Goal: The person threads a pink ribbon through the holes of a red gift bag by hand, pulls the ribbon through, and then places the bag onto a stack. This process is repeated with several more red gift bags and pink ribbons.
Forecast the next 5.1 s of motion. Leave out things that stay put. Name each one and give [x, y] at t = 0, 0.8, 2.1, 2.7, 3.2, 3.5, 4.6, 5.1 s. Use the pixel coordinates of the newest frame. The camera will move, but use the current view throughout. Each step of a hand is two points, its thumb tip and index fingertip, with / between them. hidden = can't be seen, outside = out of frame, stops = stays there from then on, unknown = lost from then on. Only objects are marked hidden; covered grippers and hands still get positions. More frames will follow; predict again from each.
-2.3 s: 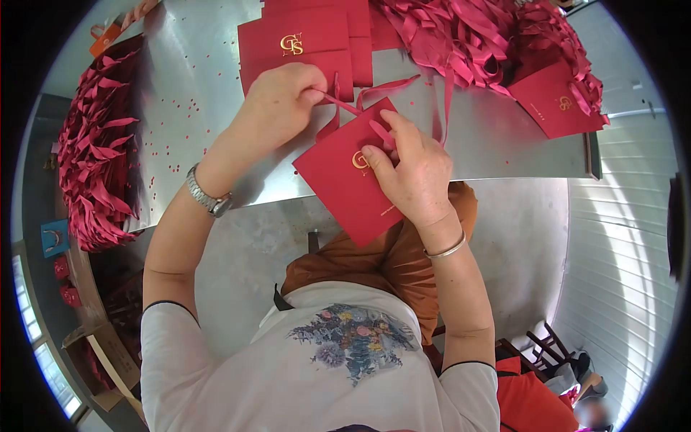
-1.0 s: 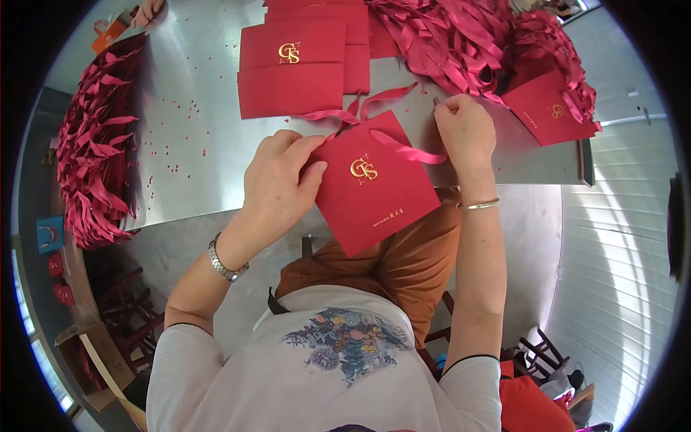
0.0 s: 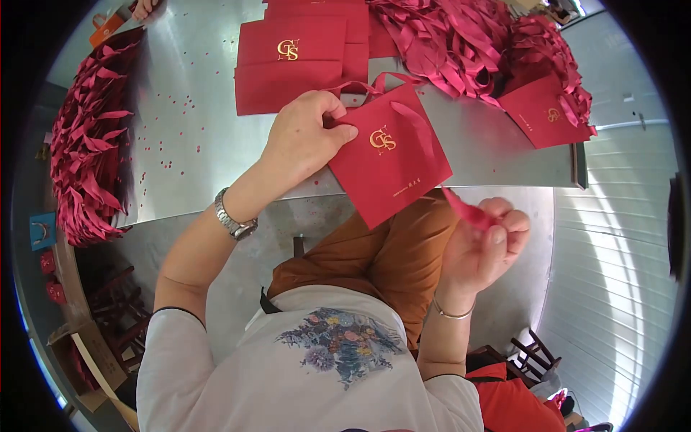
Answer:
red gift bag with gold logo: [389, 154] [395, 152] [407, 163] [414, 168] [401, 171] [399, 173] [408, 167] [418, 160]
pink satin ribbon: [441, 178] [400, 165] [461, 145] [422, 135] [400, 136] [395, 133] [454, 147] [461, 143]
left hand: [348, 130]/[333, 118] [357, 135]/[344, 122] [380, 126]/[381, 117] [391, 125]/[396, 122] [384, 129]/[389, 126] [381, 130]/[383, 126] [381, 120]/[378, 121] [378, 116]/[382, 110]
right hand: [495, 231]/[504, 223] [358, 220]/[364, 201] [400, 128]/[405, 111] [418, 143]/[424, 135] [402, 143]/[406, 139] [398, 140]/[402, 137] [386, 136]/[402, 129] [389, 150]/[398, 124]

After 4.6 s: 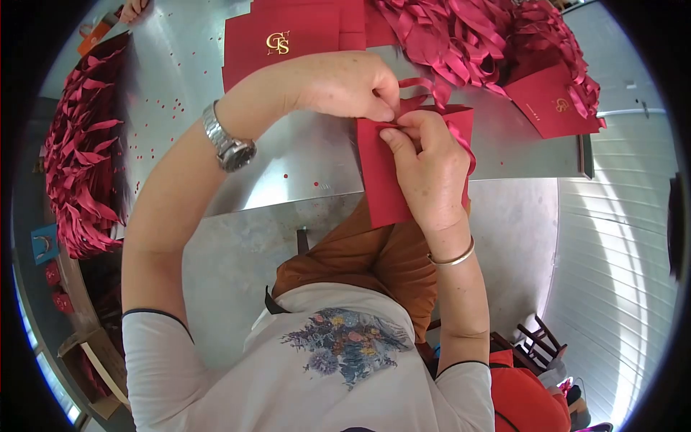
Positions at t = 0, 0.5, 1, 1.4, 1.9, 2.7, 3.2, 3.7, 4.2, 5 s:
red gift bag with gold logo: [412, 165] [423, 157] [419, 141] [415, 140] [414, 142] [455, 154] [564, 119] [538, 100] [537, 101] [542, 105]
pink satin ribbon: [461, 143] [469, 138] [430, 145] [405, 115] [390, 108] [460, 118] [591, 113] [557, 93] [555, 92] [566, 100]
red gift bag with gold logo: [281, 52] [281, 52] [281, 52] [238, 65] [234, 72] stops
left hand: [381, 115]/[378, 116] [378, 110]/[383, 104] [354, 90]/[358, 92] [347, 35]/[369, 25] [376, 54]/[383, 51] [401, 123]/[404, 125] [455, 121]/[457, 106] [429, 140]/[432, 134] [427, 144]/[433, 138] [430, 144]/[435, 140]
right hand: [387, 132]/[405, 124] [392, 148]/[400, 120] [381, 193]/[400, 180] [381, 194]/[400, 180] [383, 192]/[400, 180] [440, 199]/[462, 188] [588, 159]/[582, 149] [555, 127]/[571, 139] [555, 141]/[569, 144] [556, 146]/[565, 141]

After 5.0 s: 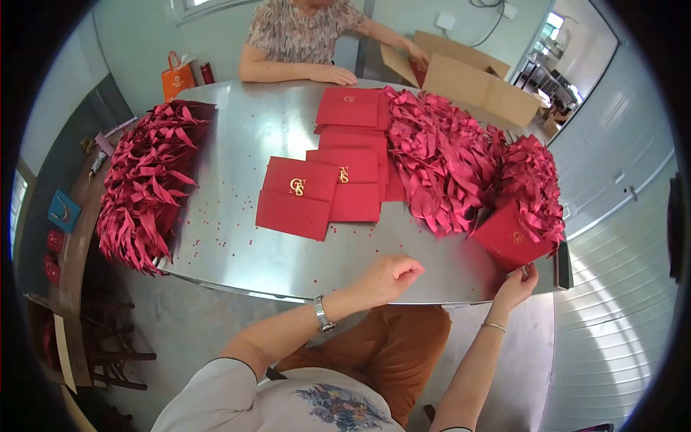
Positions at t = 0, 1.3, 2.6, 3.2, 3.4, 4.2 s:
red gift bag with gold logo: [296, 198] [289, 205] [355, 269] [355, 265] [357, 263] [365, 271]
pink satin ribbon: hidden [425, 218] [442, 257] [439, 260] [562, 185] [400, 243]
left hand: [415, 274]/[418, 271] [291, 185]/[283, 170] [365, 240]/[369, 230] [375, 244]/[370, 231] [379, 240]/[372, 228] [383, 242]/[385, 234]
right hand: [523, 268]/[531, 263] [425, 227]/[431, 210] [401, 277]/[399, 267] [467, 240]/[466, 241] [574, 161]/[565, 164] [400, 248]/[404, 245]

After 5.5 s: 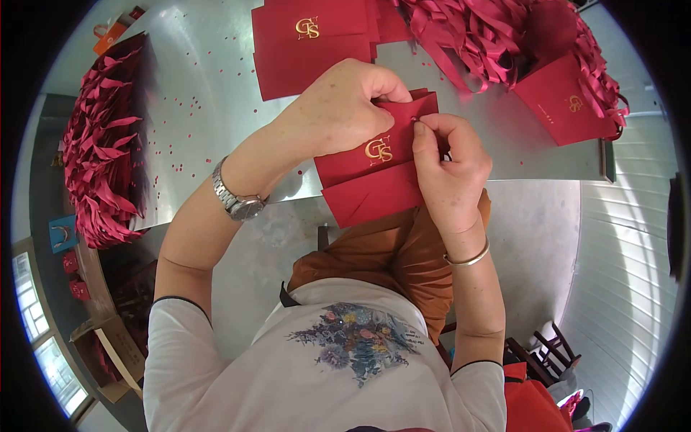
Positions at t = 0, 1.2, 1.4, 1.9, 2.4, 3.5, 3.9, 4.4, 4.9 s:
red gift bag with gold logo: [380, 162] [379, 177] [376, 181] [370, 172] [371, 172] [416, 142] [411, 142] [405, 145] [384, 134]
pink satin ribbon: [417, 121] [407, 123] [407, 129] [405, 129] [417, 140] [473, 115] [462, 118] [465, 144] [453, 150]
left hand: [390, 121]/[401, 108] [387, 115]/[406, 113] [391, 129]/[398, 129] [322, 58]/[329, 54] [335, 129]/[330, 118] [390, 93]/[381, 80] [381, 99]/[376, 85] [376, 95]/[378, 89] [364, 86]/[365, 82]
right hand: [418, 127]/[425, 126] [401, 132]/[417, 119] [402, 139]/[419, 124] [408, 151]/[421, 123] [418, 163]/[432, 121] [465, 176]/[465, 170] [410, 162]/[410, 131] [390, 146]/[405, 134] [384, 150]/[397, 142]

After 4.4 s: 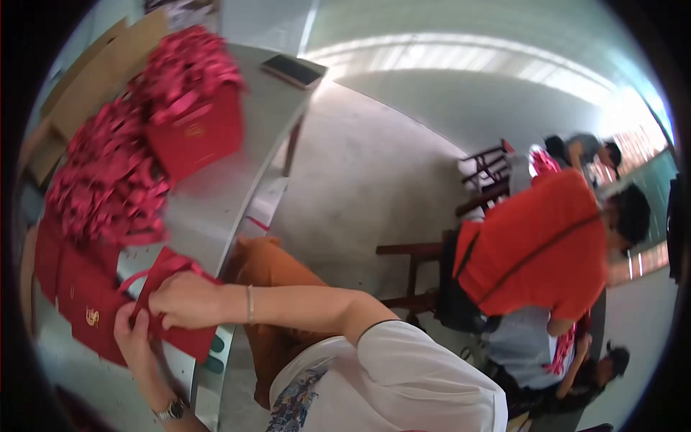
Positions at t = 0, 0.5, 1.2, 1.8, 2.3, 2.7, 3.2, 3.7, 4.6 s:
pink satin ribbon: [189, 266] [194, 272] [173, 268] [170, 276] [171, 277] [169, 277] [167, 279] [168, 279] [143, 283]
right hand: [169, 328]/[165, 313] [172, 331]/[171, 318] [164, 307]/[161, 303] [159, 309]/[158, 304] [154, 306]/[156, 302] [153, 307]/[156, 301] [154, 309]/[156, 304] [153, 308]/[156, 305] [152, 303]/[154, 300]

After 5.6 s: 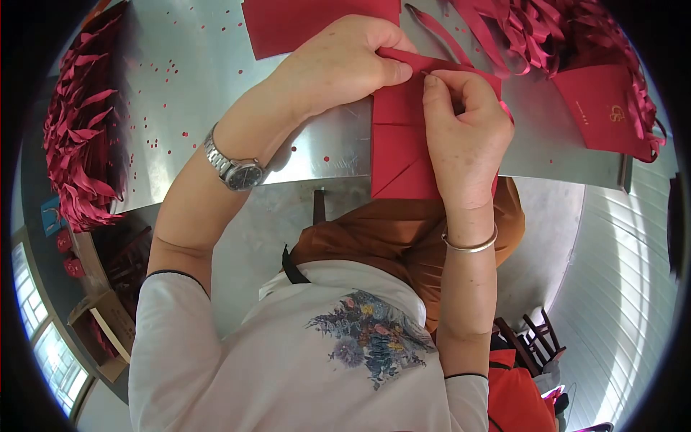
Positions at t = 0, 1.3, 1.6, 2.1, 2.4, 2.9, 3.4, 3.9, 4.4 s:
red gift bag with gold logo: [432, 130] [437, 124] [434, 124] [451, 122] [453, 127] [455, 138] [453, 143] [466, 103] [437, 104]
pink satin ribbon: [506, 110] [517, 113] [508, 103] [507, 95] [510, 95] [532, 128] [531, 138] [488, 94] [416, 75]
left hand: [405, 71]/[406, 62] [410, 69]/[418, 59] [408, 68]/[410, 61] [405, 75]/[406, 62] [412, 76]/[417, 58] [430, 49]/[428, 58] [403, 89]/[404, 85] [375, 69]/[385, 60] [277, 48]/[273, 46]
right hand: [431, 78]/[436, 81] [449, 88]/[453, 86] [427, 78]/[433, 78] [430, 73]/[440, 90] [433, 75]/[443, 85] [435, 90]/[458, 79] [414, 110]/[445, 101] [411, 141]/[430, 98] [415, 154]/[494, 109]

